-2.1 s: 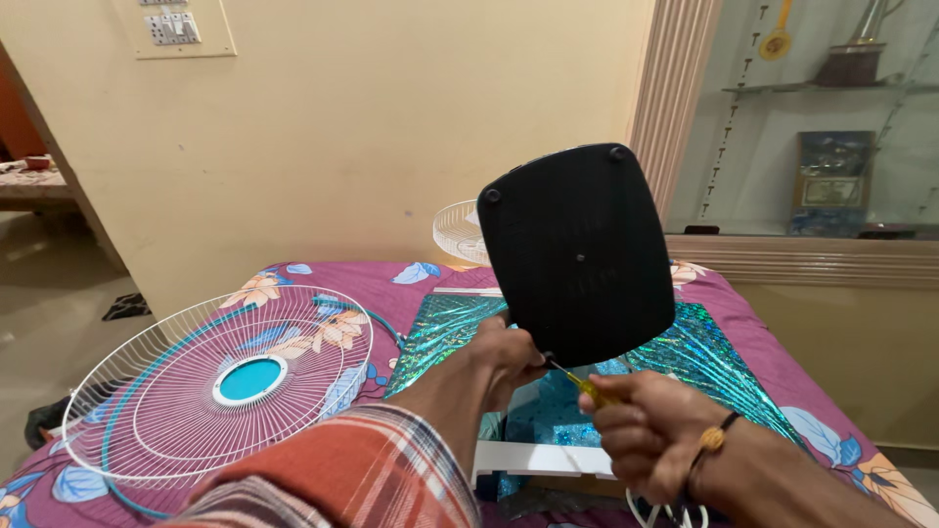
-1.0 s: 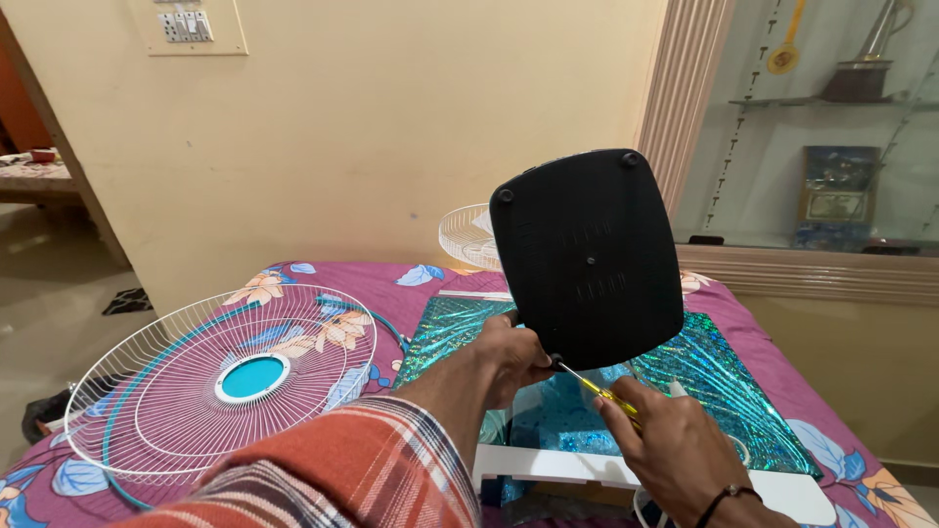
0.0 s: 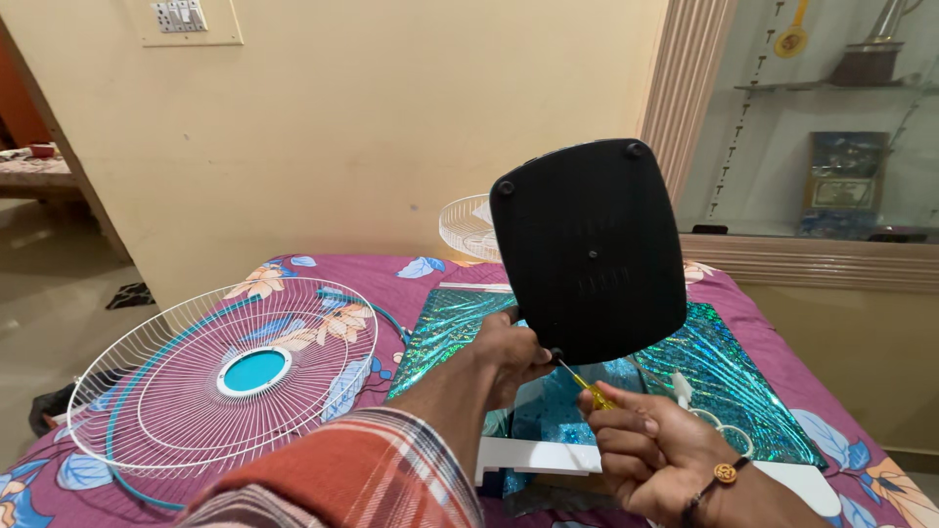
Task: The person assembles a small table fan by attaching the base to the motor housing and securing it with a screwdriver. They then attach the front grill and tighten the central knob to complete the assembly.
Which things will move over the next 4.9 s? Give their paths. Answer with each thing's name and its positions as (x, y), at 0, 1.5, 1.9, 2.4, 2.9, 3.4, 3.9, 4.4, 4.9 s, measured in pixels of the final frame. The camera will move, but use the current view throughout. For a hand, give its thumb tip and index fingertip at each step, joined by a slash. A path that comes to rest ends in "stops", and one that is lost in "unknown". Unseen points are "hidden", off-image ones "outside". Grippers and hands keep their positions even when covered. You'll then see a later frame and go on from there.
teal and white table fan with black base: (588, 254) (555, 267) (567, 267) (567, 277) (527, 283) (532, 284) (560, 290) (558, 291) (561, 280)
yellow-handled screwdriver: (594, 395) (723, 376) (712, 383) (733, 397) stops
left hand: (547, 351)/(528, 315) (505, 284)/(467, 289) (502, 176)/(437, 159) (598, 194)/(544, 163) (510, 208)/(473, 199) (481, 224)/(463, 210) (503, 227)/(463, 215) (517, 225)/(472, 209) (528, 232)/(479, 204)
right hand: (608, 387)/(594, 400) (714, 395)/(728, 382) (707, 383)/(720, 375) (701, 349)/(707, 343) (662, 353)/(668, 348) (665, 331)/(667, 322) (692, 328)/(694, 319) (668, 308)/(665, 277) (628, 293)/(621, 253)

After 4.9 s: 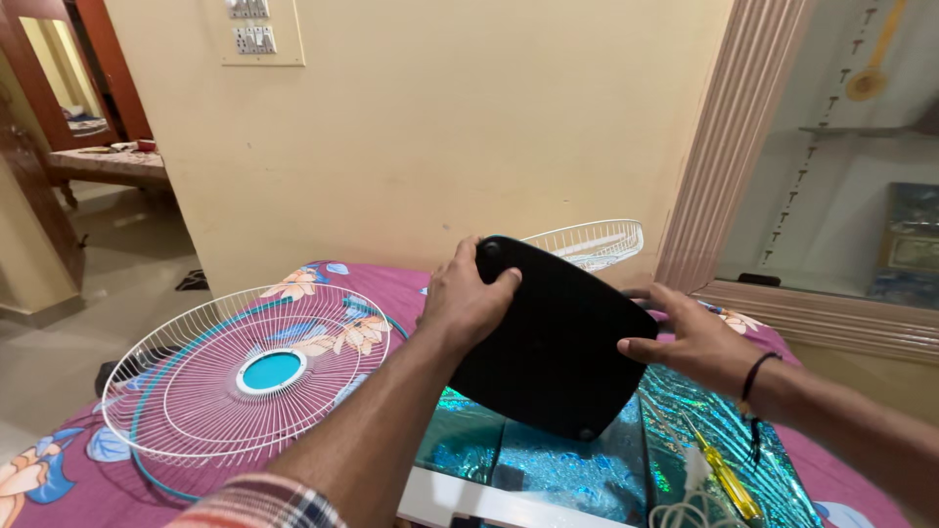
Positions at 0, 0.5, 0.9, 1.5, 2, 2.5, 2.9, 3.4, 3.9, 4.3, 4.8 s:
teal and white table fan with black base: (549, 326) (551, 331) (544, 323) (568, 279) (560, 268) (524, 280) (496, 274) (499, 275) (532, 265) (571, 242) (581, 305)
left hand: (515, 274)/(473, 239) (525, 418)/(458, 405) (565, 440)/(490, 396) (511, 299)/(508, 320) (492, 262)/(497, 284) (443, 276)/(463, 305) (402, 290)/(411, 304) (407, 286)/(413, 323) (436, 262)/(436, 295) (448, 235)/(460, 268) (421, 275)/(445, 304)
right hand: (617, 347)/(620, 301) (609, 339)/(621, 315) (607, 340)/(600, 325) (633, 306)/(617, 318) (610, 311)/(592, 323) (677, 301)/(671, 307) (636, 277)/(653, 213) (624, 293)/(649, 279) (654, 275)/(677, 260) (713, 237)/(748, 217) (759, 263)/(802, 232)

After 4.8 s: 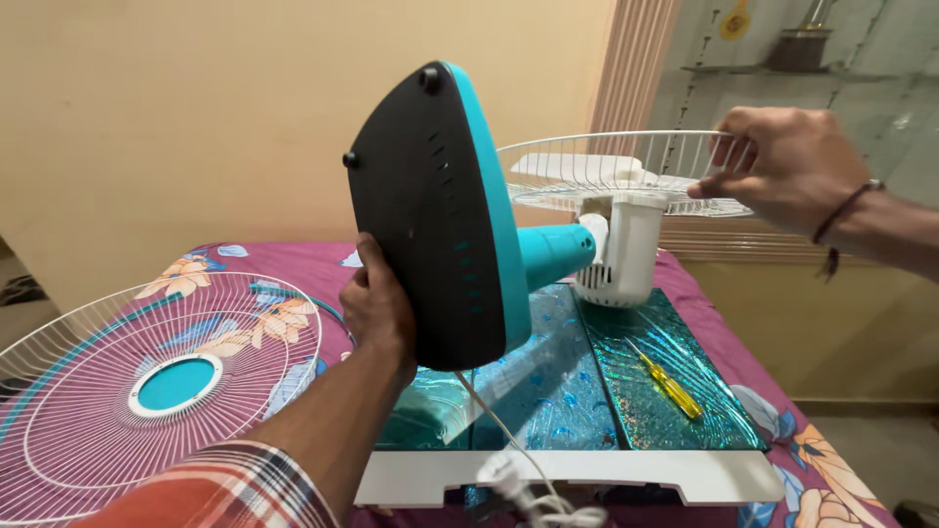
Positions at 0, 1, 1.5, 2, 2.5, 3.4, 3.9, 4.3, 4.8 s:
teal and white table fan with black base: (536, 249) (514, 290) (511, 286) (481, 287) (486, 290) (515, 294) (515, 291) (512, 290) (517, 298)
left hand: (361, 234)/(386, 266) (345, 315)/(376, 328) (337, 294)/(334, 302) (396, 245)/(314, 251) (387, 282)/(351, 239) (432, 254)/(399, 177) (479, 340)/(476, 289) (472, 336)/(472, 287) (477, 348)/(469, 297)
right hand: (692, 192)/(725, 160) (641, 201)/(657, 150) (624, 203)/(640, 127) (639, 195)/(640, 118) (661, 179)/(691, 120) (677, 173)/(687, 96) (679, 174)/(687, 111) (698, 178)/(702, 103) (709, 216)/(718, 141)

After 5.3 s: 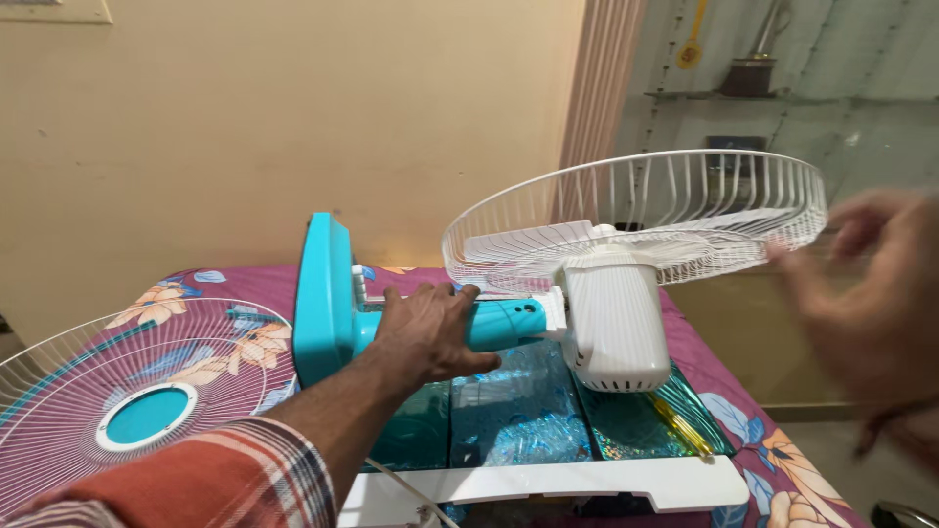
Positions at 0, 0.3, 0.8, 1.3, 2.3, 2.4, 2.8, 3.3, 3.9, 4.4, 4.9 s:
yellow-handled screwdriver: (679, 421) (679, 421) (717, 438) (763, 451) outside outside outside outside outside outside outside
left hand: (491, 371)/(462, 303) (520, 355)/(478, 285) (600, 353)/(545, 301) (608, 362)/(567, 303) outside outside outside outside outside (790, 386)/(781, 375) (706, 452)/(689, 439)
right hand: (767, 249)/(830, 237) (667, 425)/(692, 399) (699, 440)/(698, 420) (749, 453)/(749, 439) outside outside outside outside outside (825, 527)/(804, 501) (799, 521)/(781, 495)

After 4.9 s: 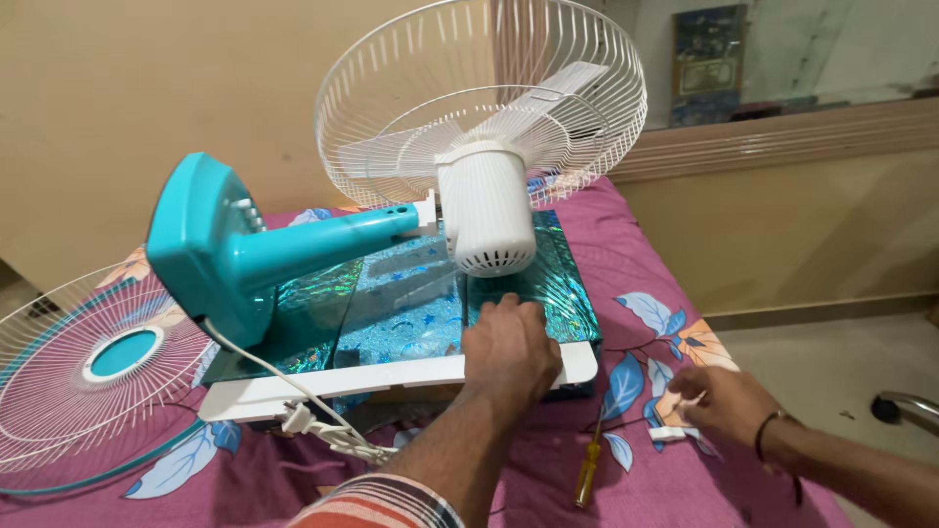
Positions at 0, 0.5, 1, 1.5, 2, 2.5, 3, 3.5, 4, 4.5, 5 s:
teal and white table fan with black base: (367, 229) (397, 184) (403, 222) (410, 221) (380, 218) (362, 219) (361, 221) (338, 217) (273, 236) (248, 261) (304, 249)
bolt with white wing knob: (668, 434) (662, 427) (673, 328) (600, 316) (599, 157) (502, 22) (523, 8) outside (485, 28) (522, 47) (475, 219)
left hand: (546, 340)/(537, 330) (420, 218)/(394, 212) (405, 224)/(399, 212) (434, 254)/(418, 224) (409, 255)/(393, 240) (387, 256)/(376, 234) (387, 264)/(376, 231) (366, 273)/(358, 234) (337, 292)/(333, 244) (341, 315)/(339, 257) (329, 299)/(334, 250)
right hand: (684, 409)/(676, 389) (672, 446)/(649, 414) (661, 327)/(669, 329) (585, 289)/(578, 287) (572, 165)/(591, 183) (468, 59)/(517, 37) (505, 94)/(527, 42) (481, 98)/(506, 28) (448, 136)/(481, 51) (461, 165)/(517, 87) (429, 218)/(463, 228)

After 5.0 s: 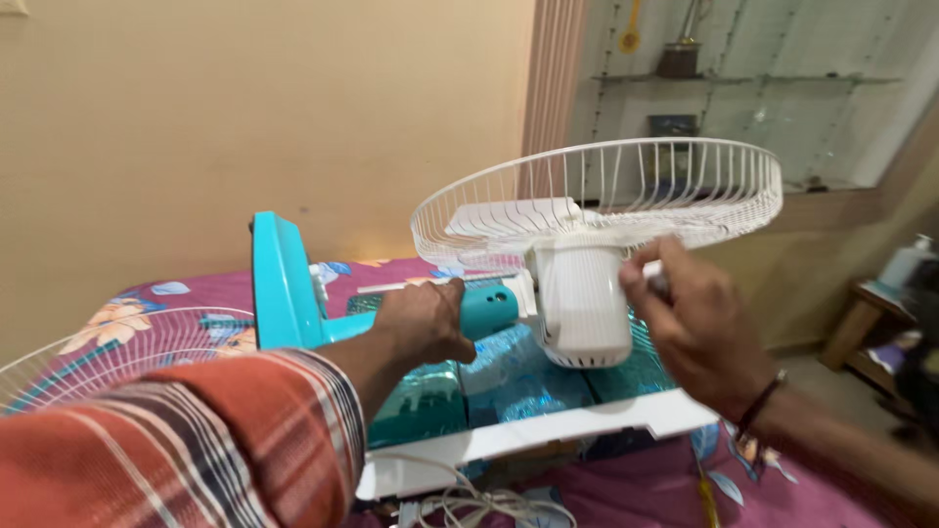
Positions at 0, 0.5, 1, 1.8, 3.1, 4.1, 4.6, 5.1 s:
teal and white table fan with black base: (477, 308) (486, 314) (491, 322) (499, 333) (498, 330) stops
bolt with white wing knob: (654, 276) hidden hidden (577, 294) (538, 300) (521, 314) (526, 306) (525, 318)
left hand: (462, 358)/(447, 306) (472, 358)/(456, 307) (475, 361)/(469, 309) (487, 377)/(477, 306) (481, 376)/(457, 328) (481, 381)/(453, 338) (481, 380)/(456, 333) (482, 379)/(458, 327)
right hand: (633, 277)/(646, 284) (575, 284)/(624, 280) (586, 282)/(604, 248) (573, 296)/(572, 292) (542, 310)/(547, 296) (525, 321)/(525, 307) (510, 320)/(534, 300) (546, 322)/(557, 293)

